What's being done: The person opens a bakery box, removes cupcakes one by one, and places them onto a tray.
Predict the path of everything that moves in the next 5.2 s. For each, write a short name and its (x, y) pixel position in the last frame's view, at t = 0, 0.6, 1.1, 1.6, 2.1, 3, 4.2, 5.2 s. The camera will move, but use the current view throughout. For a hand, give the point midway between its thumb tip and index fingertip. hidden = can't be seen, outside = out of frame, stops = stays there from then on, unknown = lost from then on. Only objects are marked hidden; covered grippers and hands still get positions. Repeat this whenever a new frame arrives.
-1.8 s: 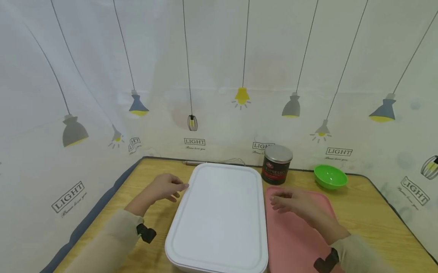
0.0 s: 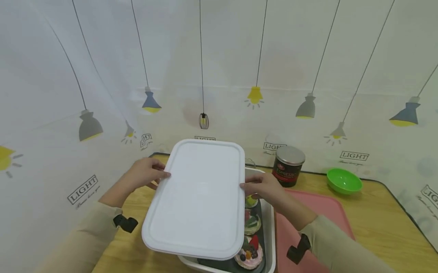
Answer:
white box lid: (200, 195) (170, 187) (154, 191) (153, 206) stops
left hand: (172, 170) (144, 164) (129, 171) (130, 186) (138, 180) (180, 162) (210, 168) (209, 169)
right hand: (241, 181) (209, 179) (192, 184) (189, 186) (211, 172) (241, 203) (240, 246) (240, 246)

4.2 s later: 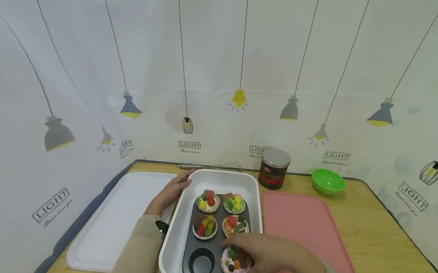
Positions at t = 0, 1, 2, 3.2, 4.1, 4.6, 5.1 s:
pink frosted cupcake with berries: (235, 260) (233, 260) (236, 253) (276, 193) (279, 196) (277, 196) (276, 194)
right hand: (228, 256) (228, 256) (230, 249) (269, 189) stops

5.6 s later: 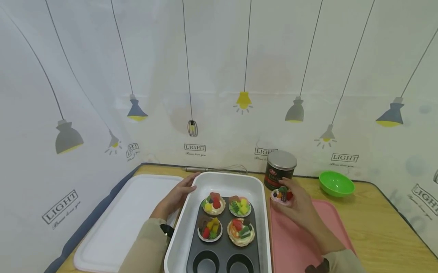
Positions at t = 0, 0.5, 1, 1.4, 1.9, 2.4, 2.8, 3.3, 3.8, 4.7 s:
cream cupcake with strawberry and green leaves: (241, 231) (241, 231) (240, 231) (241, 232) (241, 232) (241, 233) (241, 232) (241, 232) (241, 232) (246, 224)
right hand: (273, 189) (242, 223) (238, 228) (239, 229) (238, 229) (238, 230) (238, 229) (238, 229) (238, 229) (245, 221)

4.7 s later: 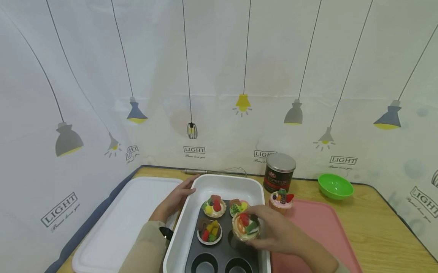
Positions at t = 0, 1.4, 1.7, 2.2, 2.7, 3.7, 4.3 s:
cream cupcake with strawberry and green leaves: (246, 226) (313, 197) (314, 200) (311, 204) (310, 204) stops
right hand: (245, 223) (307, 194) (310, 197) (305, 200) (304, 198) (295, 192) (209, 230)

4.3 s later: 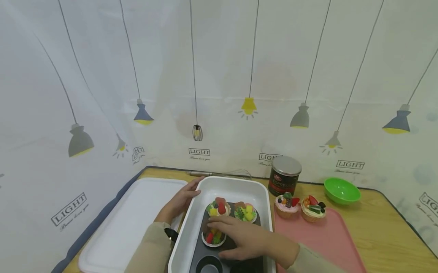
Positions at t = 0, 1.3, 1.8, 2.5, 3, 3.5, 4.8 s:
chocolate fruit cupcake in white liner: (214, 235) (218, 237) (217, 236) (217, 236) (217, 232) (219, 230) (292, 224)
right hand: (214, 233) (215, 231) (214, 230) (215, 230) (216, 227) (218, 223) (288, 217)

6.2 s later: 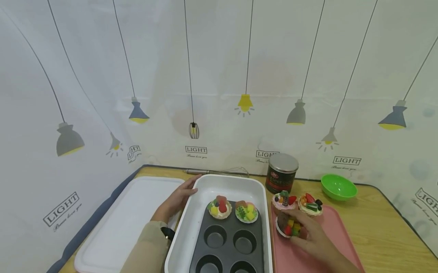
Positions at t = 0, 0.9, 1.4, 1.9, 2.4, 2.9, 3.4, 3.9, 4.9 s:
right hand: (283, 219) (281, 217) (284, 216) (250, 206) (203, 198) (214, 202) (215, 202) (216, 203) (214, 195)

